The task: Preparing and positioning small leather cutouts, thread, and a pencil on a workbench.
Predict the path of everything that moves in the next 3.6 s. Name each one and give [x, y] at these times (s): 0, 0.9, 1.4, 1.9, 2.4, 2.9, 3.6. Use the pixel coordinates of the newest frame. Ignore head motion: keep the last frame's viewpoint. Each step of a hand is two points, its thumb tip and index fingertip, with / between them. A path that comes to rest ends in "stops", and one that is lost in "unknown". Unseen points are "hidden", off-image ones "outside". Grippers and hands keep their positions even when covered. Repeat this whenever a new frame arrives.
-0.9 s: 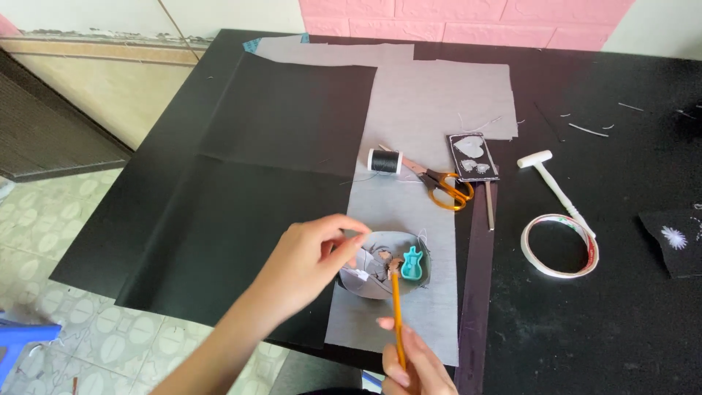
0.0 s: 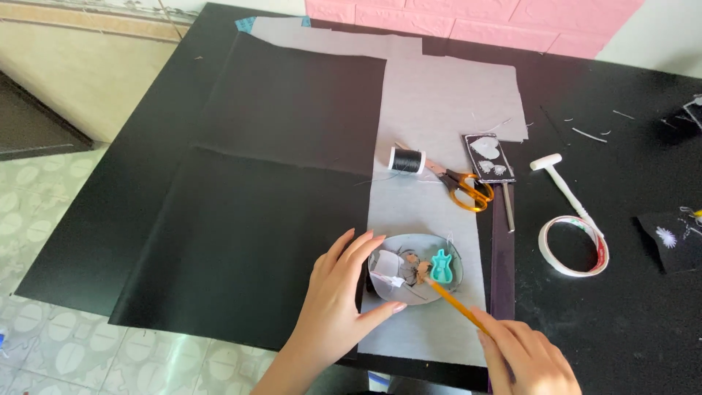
yellow-orange pencil: [465, 313] [466, 322] [488, 324] [493, 316] [551, 323] [448, 312] [449, 313]
left hand: [400, 303]/[382, 240] [399, 302]/[381, 242] [407, 264]/[414, 253] [422, 313]/[408, 225] [418, 312]/[409, 221] [415, 316]/[394, 233] [415, 321]/[394, 232]
right hand: [483, 339]/[472, 309] [472, 342]/[467, 328] [486, 340]/[485, 321] [496, 340]/[493, 315] [546, 377]/[532, 338] [452, 313]/[430, 311] [456, 320]/[432, 316]

